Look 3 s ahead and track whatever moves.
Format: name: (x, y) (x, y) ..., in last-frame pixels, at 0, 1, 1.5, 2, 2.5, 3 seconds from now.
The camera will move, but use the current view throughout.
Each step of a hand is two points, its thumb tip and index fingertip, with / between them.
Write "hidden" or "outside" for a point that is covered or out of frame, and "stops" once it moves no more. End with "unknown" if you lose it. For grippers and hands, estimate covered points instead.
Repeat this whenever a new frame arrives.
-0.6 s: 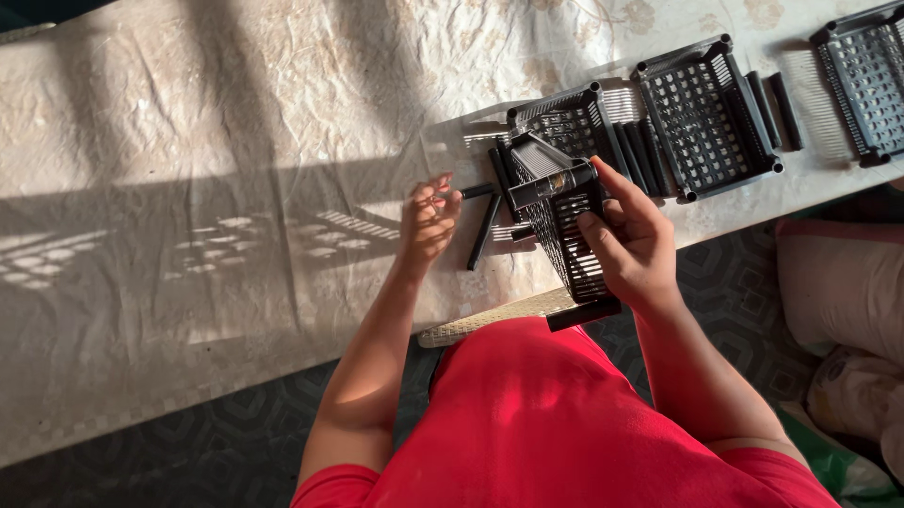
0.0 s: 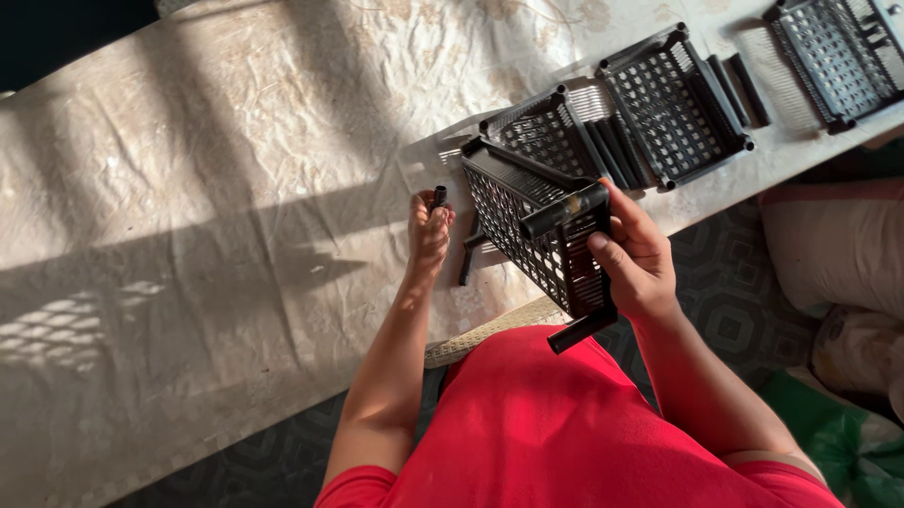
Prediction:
black plastic basket tray with legs: (537, 233) (472, 253) (477, 248) (519, 219) (510, 213) (505, 219)
short black plastic tube: (438, 200) (385, 216) (450, 226) (469, 220) (478, 224) (481, 224)
left hand: (447, 200)/(442, 191) (416, 203)/(397, 191) (487, 221)/(455, 197) (480, 223)/(464, 201) (491, 227)/(479, 201) (492, 227)/(480, 201)
right hand: (597, 239)/(604, 182) (573, 317)/(509, 265) (507, 242)/(485, 202) (509, 223)/(512, 178) (509, 233)/(515, 183) (501, 241)/(508, 182)

